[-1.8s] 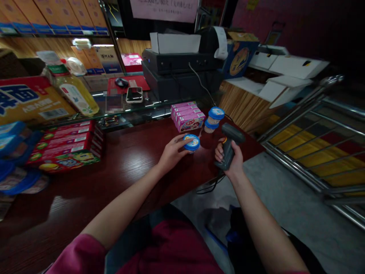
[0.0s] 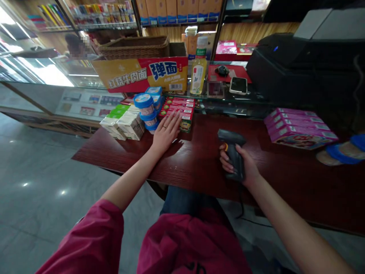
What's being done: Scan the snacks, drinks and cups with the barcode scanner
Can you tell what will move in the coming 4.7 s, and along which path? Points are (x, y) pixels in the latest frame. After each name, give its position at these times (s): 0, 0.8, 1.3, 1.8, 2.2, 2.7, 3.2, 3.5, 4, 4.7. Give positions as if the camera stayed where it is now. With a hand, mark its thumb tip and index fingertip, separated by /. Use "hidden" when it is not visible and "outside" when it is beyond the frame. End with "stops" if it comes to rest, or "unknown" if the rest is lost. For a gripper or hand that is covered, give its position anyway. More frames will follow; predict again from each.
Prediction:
dark gray barcode scanner: (233, 150) (238, 145) (245, 153) (258, 154) (342, 174) (339, 174) (338, 174) (336, 174) (320, 170) (235, 145)
red snack box: (182, 123) (205, 130) (210, 128) (214, 131) (259, 135) (312, 105) (310, 102) (315, 103) (321, 96) (321, 96)
red snack box: (179, 110) (179, 110) (179, 110) (179, 110) (179, 110) (179, 110) (179, 110) (179, 110) (179, 110) (187, 117)
left hand: (179, 131)/(183, 117) (194, 137)/(201, 128) (201, 137)/(208, 127) (206, 137)/(212, 127) (247, 136)/(266, 127) (300, 104)/(325, 92) (297, 102)/(318, 86) (302, 105)/(329, 83) (225, 126)/(239, 109) (177, 124)/(184, 111)
right hand: (233, 146)/(224, 149) (238, 140)/(230, 143) (244, 149)/(236, 151) (259, 150)/(248, 151) (346, 170)/(321, 167) (344, 170)/(316, 167) (341, 169)/(315, 168) (340, 169)/(315, 166) (320, 163)/(305, 165) (236, 141)/(226, 145)

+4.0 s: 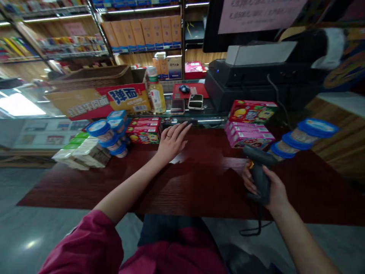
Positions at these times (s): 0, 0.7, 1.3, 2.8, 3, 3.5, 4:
dark gray barcode scanner: (259, 170) (191, 160) (191, 160) (262, 172) (263, 173) (262, 171) (238, 164)
red snack box: (143, 134) (152, 136) (166, 145) (258, 114) (259, 113) (263, 114) (259, 113)
left hand: (184, 141)/(190, 125) (141, 144)/(145, 131) (155, 154)/(162, 145) (246, 114)/(252, 104) (248, 115)/(255, 103) (251, 118)/(259, 102) (182, 136)/(186, 120)
right hand: (258, 165)/(249, 167) (190, 156)/(185, 160) (189, 157)/(186, 162) (261, 168)/(248, 169) (262, 167)/(249, 169) (262, 167)/(251, 168) (237, 160)/(231, 164)

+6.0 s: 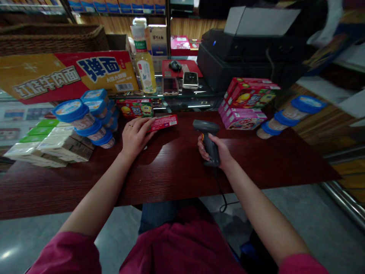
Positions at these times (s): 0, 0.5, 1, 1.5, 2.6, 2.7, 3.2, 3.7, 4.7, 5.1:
dark gray barcode scanner: (208, 139) (271, 146) (271, 149) (266, 149) (217, 141) (210, 140) (199, 132) (199, 132) (204, 132) (205, 133)
red snack box: (161, 123) (232, 106) (265, 101) (265, 99) (259, 99) stops
red snack box: (135, 108) (135, 108) (135, 108) (135, 108) (135, 108) (135, 108) (139, 109) (137, 109) (156, 118) (166, 124)
left hand: (155, 131)/(155, 119) (220, 113)/(224, 98) (255, 103)/(261, 91) (253, 105)/(263, 88) (141, 119)/(132, 99) (139, 119)/(131, 100) (141, 118)/(133, 102) (138, 115)/(121, 108) (152, 129)/(147, 122) (156, 135)/(157, 124)
right hand: (209, 135)/(201, 140) (273, 142)/(260, 146) (272, 143)/(259, 145) (267, 143)/(254, 145) (216, 137)/(209, 142) (210, 135)/(203, 140) (199, 127)/(192, 134) (199, 128)/(192, 134) (203, 128)/(197, 133) (203, 129)/(198, 134)

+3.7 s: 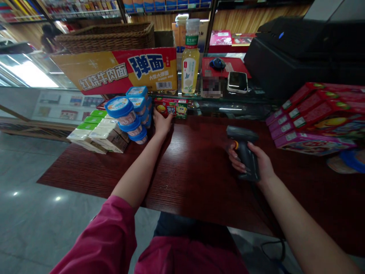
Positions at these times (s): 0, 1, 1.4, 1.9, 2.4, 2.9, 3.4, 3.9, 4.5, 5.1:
dark gray barcode scanner: (245, 148) (253, 150) (254, 151) (252, 153) (321, 188) outside outside outside (247, 173) (212, 164)
red snack box: (171, 108) (192, 122) (203, 131) (204, 132) (245, 156) (309, 151) (318, 149) stops
left hand: (171, 115)/(156, 105) (185, 133)/(182, 124) (188, 140)/(192, 129) (189, 141)/(194, 130) (228, 158)/(226, 143) (290, 158)/(281, 145) (298, 156)/(288, 144) (309, 163)/(288, 137) (170, 147)/(166, 137) (129, 116)/(114, 100)
right hand: (247, 144)/(234, 148) (253, 145)/(241, 149) (253, 146)/(242, 151) (250, 146)/(239, 151) (326, 184)/(302, 181) outside outside outside/(360, 202) (245, 168)/(235, 172) (211, 159)/(203, 163)

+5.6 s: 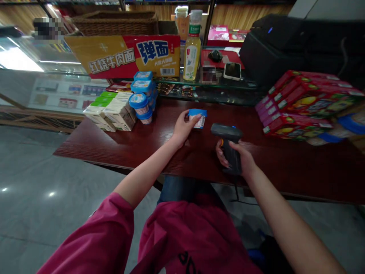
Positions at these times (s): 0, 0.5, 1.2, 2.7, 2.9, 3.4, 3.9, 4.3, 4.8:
dark gray barcode scanner: (229, 145) (233, 146) (338, 169) outside (327, 162) (215, 135) (214, 135) (211, 139) (217, 140)
round snack cup with blue lid: (197, 118) (201, 123) (267, 149) (332, 153) stops
round snack cup with blue lid: (140, 104) (140, 104) (140, 104) (140, 104) (140, 104) (140, 104) (140, 102) (179, 125) (182, 125)
left hand: (200, 113)/(194, 111) (203, 119)/(199, 116) (269, 159)/(281, 144) (304, 151)/(316, 147) (247, 139)/(255, 135) (145, 114)/(126, 98) (145, 115)/(146, 109) (178, 124)/(177, 118) (180, 127)/(178, 120)
right hand: (228, 143)/(220, 146) (231, 142)/(224, 147) (345, 163)/(324, 162) outside/(358, 171) (327, 157)/(312, 158) (214, 130)/(207, 135) (213, 128)/(207, 135) (211, 135)/(204, 141) (217, 135)/(209, 140)

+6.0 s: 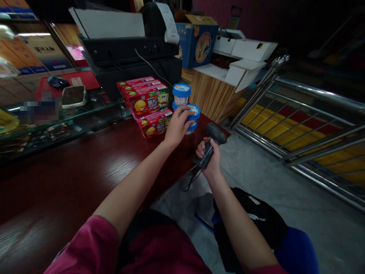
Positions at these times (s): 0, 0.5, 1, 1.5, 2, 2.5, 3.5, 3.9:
dark gray barcode scanner: (212, 143) (211, 143) (163, 163) (40, 214) (18, 235) (7, 245) (202, 146) (209, 140)
round snack cup with blue lid: outside outside outside outside outside outside (164, 120) (193, 98)
left hand: (191, 119)/(194, 114) (192, 120)/(196, 114) (116, 165)/(122, 154) outside outside outside (162, 129)/(167, 113) (190, 102)/(197, 91)
right hand: (210, 139)/(207, 141) (209, 138)/(206, 141) (157, 163)/(157, 163) (24, 211)/(30, 220) (2, 237)/(16, 240) outside/(12, 249) (198, 145)/(198, 144) (208, 135)/(205, 139)

